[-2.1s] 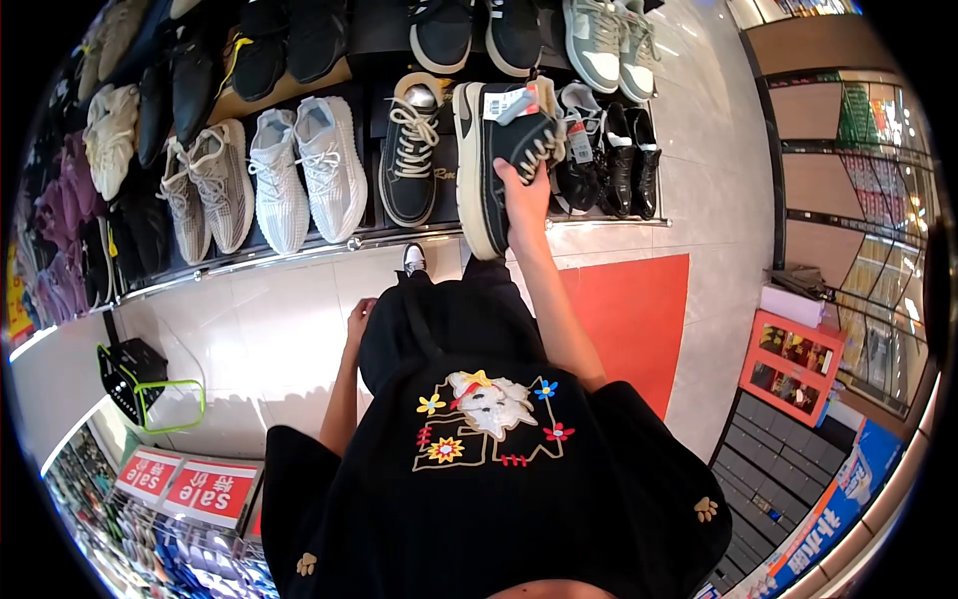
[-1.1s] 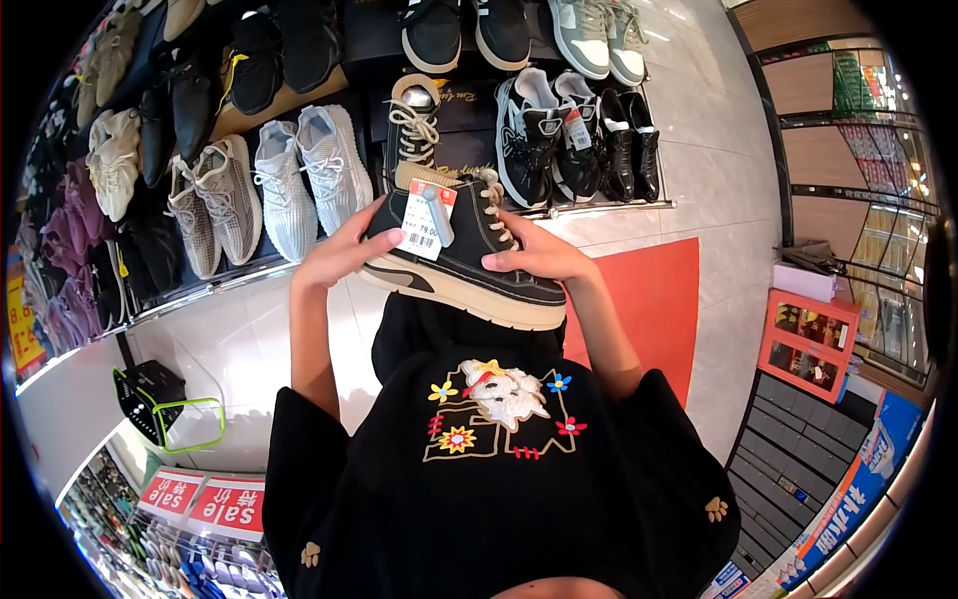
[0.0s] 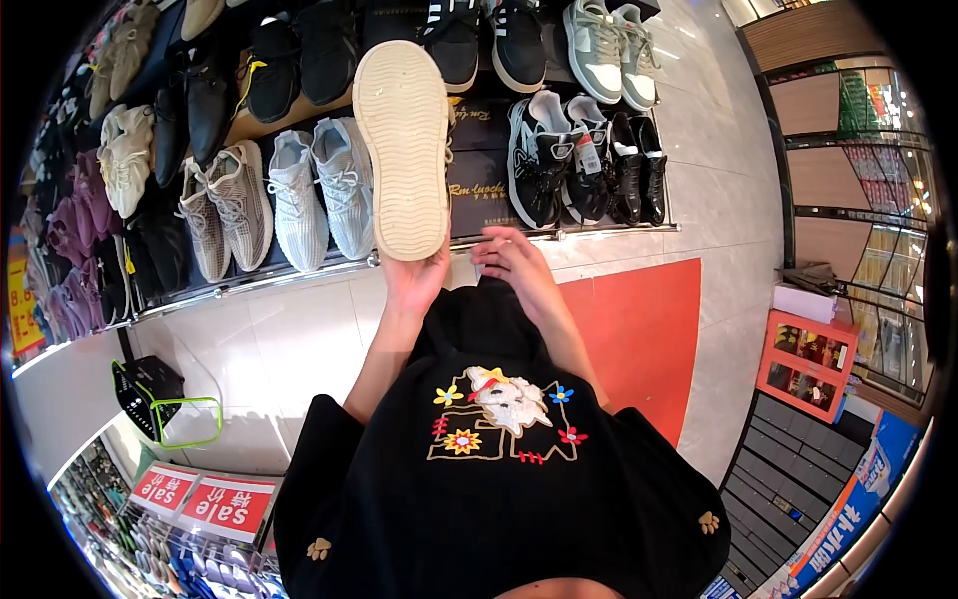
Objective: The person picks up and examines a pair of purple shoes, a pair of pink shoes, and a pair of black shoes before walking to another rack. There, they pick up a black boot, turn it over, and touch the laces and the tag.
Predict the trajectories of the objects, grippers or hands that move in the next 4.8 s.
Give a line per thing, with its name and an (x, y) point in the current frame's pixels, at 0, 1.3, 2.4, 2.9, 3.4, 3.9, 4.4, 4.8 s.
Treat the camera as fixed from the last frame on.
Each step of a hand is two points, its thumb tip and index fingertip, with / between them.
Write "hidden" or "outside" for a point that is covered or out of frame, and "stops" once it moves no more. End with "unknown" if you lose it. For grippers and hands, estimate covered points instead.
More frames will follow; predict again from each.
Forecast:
black high-top boot with beige sole and price tag: (404, 153) (481, 220) (503, 237) (439, 186) (441, 199) (466, 217) (468, 200) (464, 202)
left hand: (384, 214)/(414, 194) (462, 271)/(501, 290) (463, 260)/(464, 229) (405, 238)/(435, 209) (432, 264)/(433, 215) (457, 294)/(448, 236) (456, 264)/(444, 213) (452, 271)/(437, 219)
right hand: (501, 240)/(488, 232) (508, 310)/(525, 167) (501, 244)/(516, 193) (555, 227)/(547, 216) (546, 230)/(539, 209) (547, 252)/(555, 215) (541, 237)/(550, 208) (547, 242)/(551, 212)

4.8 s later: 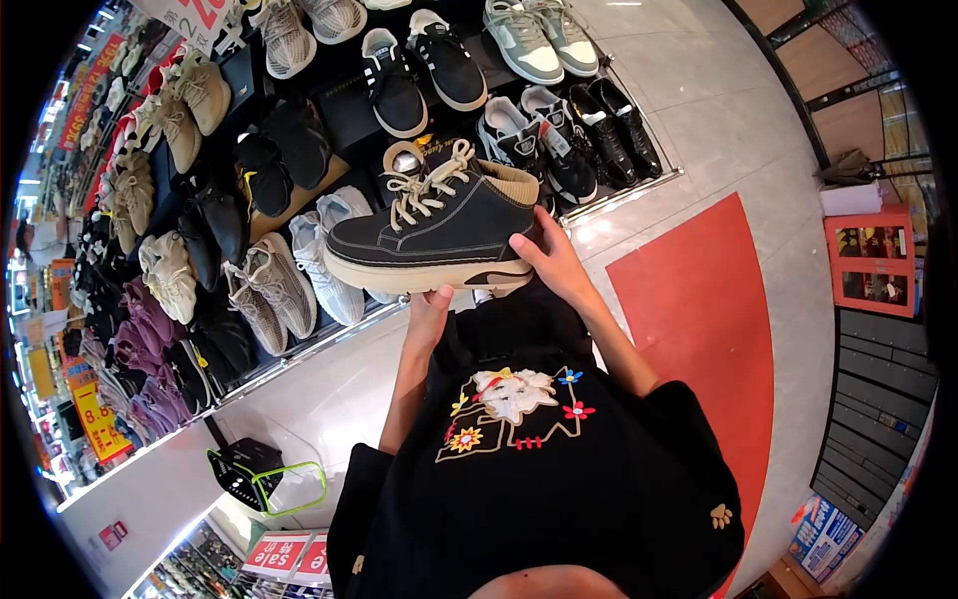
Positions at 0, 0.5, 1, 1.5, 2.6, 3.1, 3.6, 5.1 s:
black high-top boot with beige sole and price tag: (437, 228) (441, 235) (450, 254) (430, 267) (426, 270) (445, 259) (454, 216) (493, 239)
left hand: (446, 287)/(430, 249) (463, 289)/(458, 266) (470, 308)/(462, 280) (465, 304)/(456, 283) (455, 283)/(428, 252) (444, 286)/(412, 251) (443, 266)/(432, 242) (435, 291)/(423, 264)
right hand: (512, 236)/(517, 208) (518, 226)/(516, 195) (534, 243)/(524, 220) (513, 242)/(528, 191) (481, 196)/(464, 194) (465, 221)/(477, 212) (482, 243)/(486, 216) (515, 266)/(492, 259)

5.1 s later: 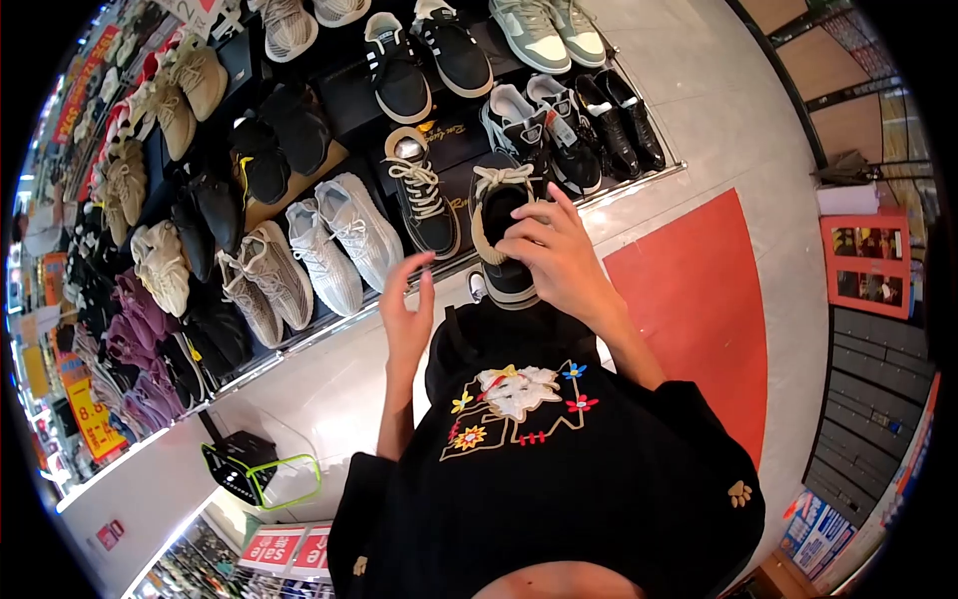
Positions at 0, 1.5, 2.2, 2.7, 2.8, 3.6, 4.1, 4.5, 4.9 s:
black high-top boot with beige sole and price tag: (504, 228) (495, 255) (468, 189) (450, 184) (448, 187) (440, 201) (445, 233) (448, 240) (434, 240)
left hand: (441, 281)/(429, 252) (459, 248)/(461, 242) (456, 225)/(452, 211) (424, 220)/(424, 201) (422, 221)/(420, 200) (417, 246)/(413, 233) (432, 251)/(412, 256) (449, 257)/(414, 249) (396, 271)/(405, 260)
right hand: (526, 255)/(504, 248) (520, 239)/(506, 228) (504, 203)/(499, 190) (495, 215)/(487, 193) (490, 216)/(481, 191) (491, 237)/(478, 220) (483, 284)/(467, 266) (480, 286)/(465, 265) (532, 246)/(523, 232)

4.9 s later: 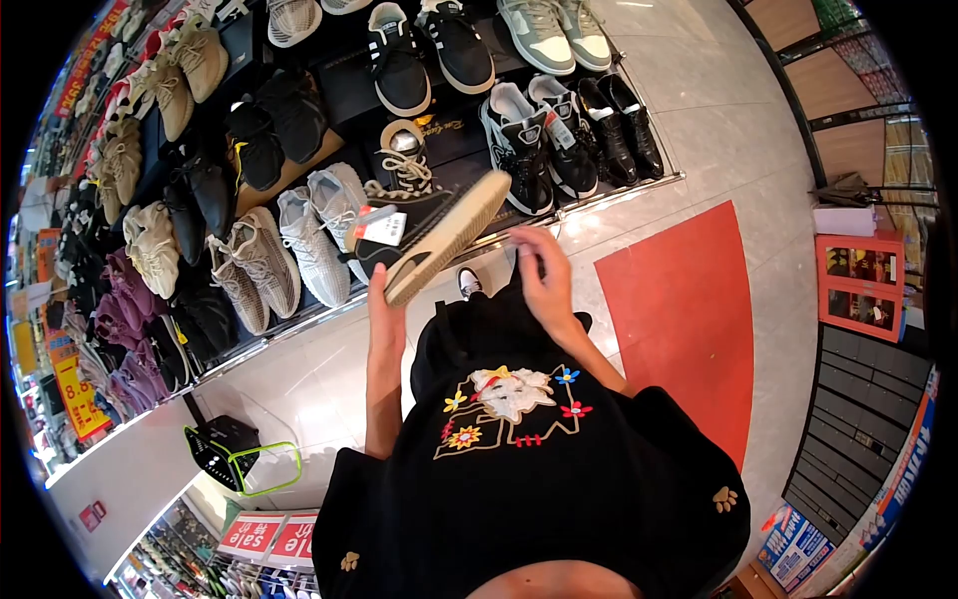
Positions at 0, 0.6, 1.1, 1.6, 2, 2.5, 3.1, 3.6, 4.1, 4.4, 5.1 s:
black high-top boot with beige sole and price tag: (424, 237) (384, 205) (404, 202) (464, 245) (471, 257) (467, 280) (484, 284) (574, 214) (563, 188) (585, 173) (571, 195)
left hand: (383, 265)/(393, 255) (380, 274)/(415, 244) (375, 284)/(418, 249) (386, 300)/(398, 262) (387, 289)/(388, 261) (397, 308)/(394, 263) (381, 280)/(406, 253) (485, 280)/(498, 252) (503, 303)/(496, 256) (504, 294)/(459, 212) (488, 285)/(459, 221)
right hand: (522, 249)/(514, 234) (495, 264)/(484, 258) (500, 260)/(491, 254) (604, 194)/(573, 170) (562, 237)/(559, 204) (534, 289)/(530, 241) (524, 309)/(511, 259) (588, 238)/(526, 227) (594, 240)/(528, 212) (555, 236)/(529, 195) (546, 252)/(518, 217)

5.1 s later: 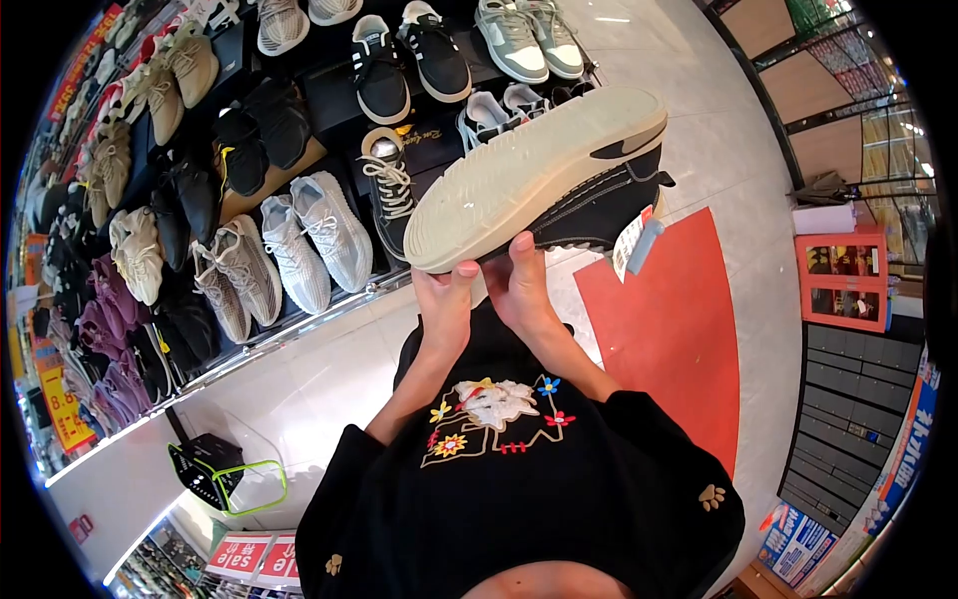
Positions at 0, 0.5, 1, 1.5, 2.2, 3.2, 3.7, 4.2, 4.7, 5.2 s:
black high-top boot with beige sole and price tag: (542, 183) (482, 194) (457, 196) (435, 206) (448, 219) (451, 213) (468, 219) (473, 214) (461, 205) (436, 204)
left hand: (464, 266)/(436, 214) (488, 254)/(423, 203) (471, 238)/(404, 203) (457, 220)/(387, 203) (466, 226)/(414, 208) (454, 239)/(429, 213) (463, 230)/(448, 232) (465, 222)/(455, 227) (450, 221)/(445, 226) (421, 221)/(420, 226)
right hand: (520, 236)/(493, 209) (545, 191)/(471, 180) (511, 188)/(443, 187) (479, 202)/(423, 209) (483, 217)/(451, 261) (473, 236)/(484, 201) (485, 230)/(498, 216) (501, 220)/(501, 208) (489, 218)/(492, 208) (466, 228)/(472, 210)

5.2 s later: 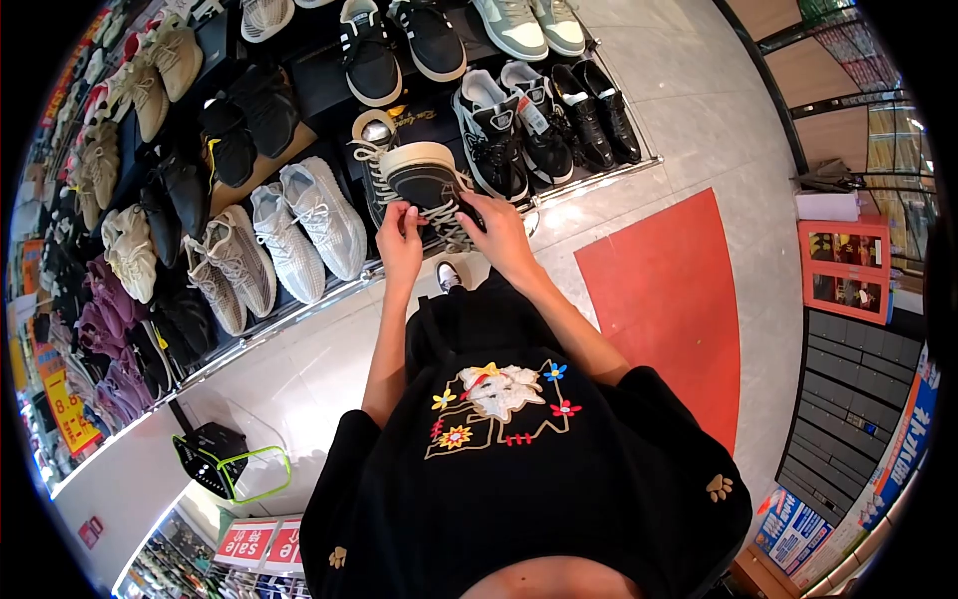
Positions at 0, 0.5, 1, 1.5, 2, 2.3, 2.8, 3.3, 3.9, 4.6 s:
black high-top boot with beige sole and price tag: (430, 189) (430, 190) (433, 188) (453, 177) (462, 159) (448, 163) (441, 175) (449, 187) (437, 199) (410, 228)
left hand: (414, 207)/(413, 212) (422, 216)/(416, 213) (438, 232)/(425, 215) (450, 236)/(441, 212) (453, 226)/(440, 203) (438, 231)/(429, 211) (442, 242)/(453, 231) (455, 267)/(462, 264) (414, 282)/(411, 258) (404, 244)/(390, 220)
right hand: (461, 214)/(467, 195) (462, 221)/(472, 201) (470, 216)/(481, 199) (486, 206)/(491, 195) (496, 208)/(490, 182) (487, 216)/(478, 190) (500, 214)/(495, 197) (483, 248)/(469, 255) (496, 236)/(480, 226) (457, 258)/(470, 232)

